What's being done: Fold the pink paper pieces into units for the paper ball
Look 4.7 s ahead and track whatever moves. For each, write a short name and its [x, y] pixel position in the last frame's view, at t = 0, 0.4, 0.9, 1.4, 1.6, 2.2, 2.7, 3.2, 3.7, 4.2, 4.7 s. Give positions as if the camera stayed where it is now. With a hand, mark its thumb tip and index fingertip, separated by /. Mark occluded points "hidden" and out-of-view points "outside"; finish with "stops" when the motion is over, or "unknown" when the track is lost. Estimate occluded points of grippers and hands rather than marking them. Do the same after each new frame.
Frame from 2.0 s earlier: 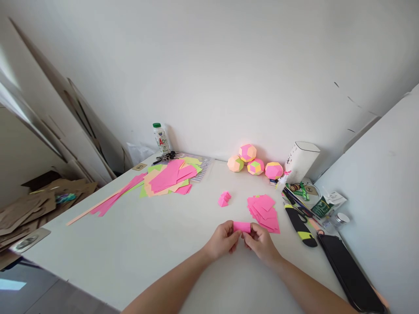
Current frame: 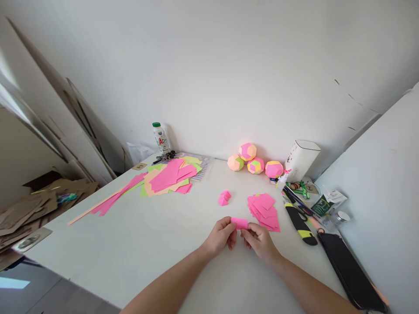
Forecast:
right hand: [242, 230]/[244, 238] [243, 229]/[243, 236] [247, 225]/[248, 224] [243, 229]/[241, 225] [243, 229]/[243, 229] [244, 231]/[245, 236] [242, 234]/[238, 228] [243, 231]/[242, 226] [244, 227]/[244, 223] [243, 231]/[238, 227] [246, 233]/[239, 227]

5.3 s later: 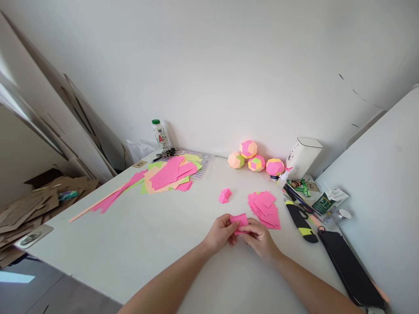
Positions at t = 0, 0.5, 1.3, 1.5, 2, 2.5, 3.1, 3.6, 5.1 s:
left hand: [241, 221]/[236, 226] [241, 218]/[237, 227] [240, 218]/[238, 230] stops
right hand: [241, 233]/[237, 233] [245, 226]/[244, 231] [245, 226]/[244, 227] [245, 225]/[244, 226] [245, 225]/[245, 226] [245, 227]/[245, 228] [244, 226]/[245, 228] stops

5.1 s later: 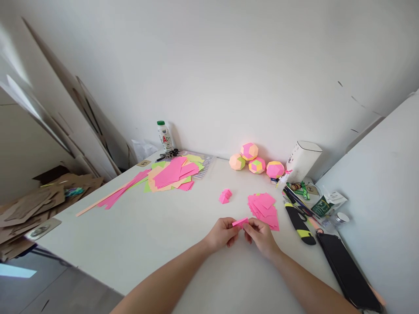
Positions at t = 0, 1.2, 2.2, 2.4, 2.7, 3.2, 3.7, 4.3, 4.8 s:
left hand: [242, 226]/[238, 232] [238, 229]/[236, 230] [239, 221]/[232, 219] [239, 220]/[229, 218] [237, 218]/[233, 218] [241, 221]/[236, 226] [241, 222]/[235, 224] [243, 226]/[240, 223] [242, 228]/[240, 216]
right hand: [244, 223]/[244, 230] [247, 226]/[248, 229] [245, 220]/[247, 228] [247, 221]/[249, 229] [248, 224]/[245, 216] [245, 220]/[244, 226] stops

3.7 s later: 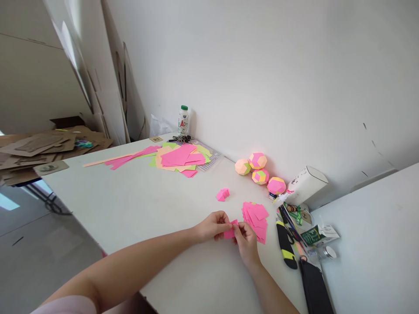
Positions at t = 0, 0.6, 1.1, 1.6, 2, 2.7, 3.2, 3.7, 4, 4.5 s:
left hand: [233, 224]/[226, 225] [234, 228]/[231, 225] [232, 230]/[233, 218] [233, 226]/[234, 223] [232, 226]/[235, 221] [234, 227]/[232, 237] [234, 225]/[236, 230] [233, 229]/[234, 233] [232, 227]/[231, 231] [232, 227]/[229, 227]

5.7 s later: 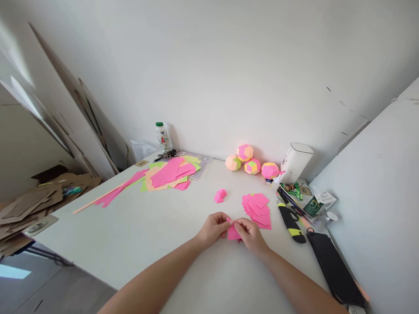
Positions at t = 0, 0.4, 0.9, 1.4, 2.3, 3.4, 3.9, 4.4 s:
right hand: [235, 223]/[231, 227] [234, 224]/[228, 226] [234, 224]/[229, 224] [234, 224]/[229, 225] [236, 223]/[231, 218] stops

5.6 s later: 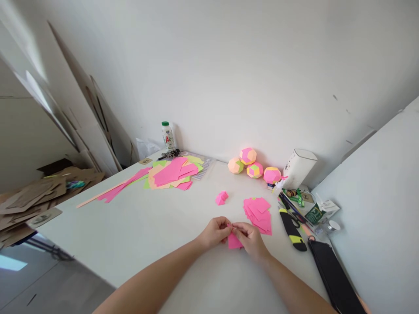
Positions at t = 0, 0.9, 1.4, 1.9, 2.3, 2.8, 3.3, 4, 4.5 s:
small pink paper square: [234, 239] [235, 238] [235, 238] [233, 227] stops
left hand: [234, 229]/[231, 232] [234, 223]/[229, 226] [234, 227]/[229, 229] [229, 215]/[225, 222] [228, 211]/[226, 220] [229, 215]/[227, 212] [230, 219]/[223, 218] [231, 228]/[237, 220] [234, 225]/[235, 215]
right hand: [233, 229]/[229, 227] [234, 227]/[232, 229] [238, 230]/[239, 234] [241, 221]/[242, 224] [239, 222]/[239, 225] [236, 225]/[237, 224] [238, 223]/[237, 220] [234, 229]/[236, 230] [237, 225]/[241, 234]

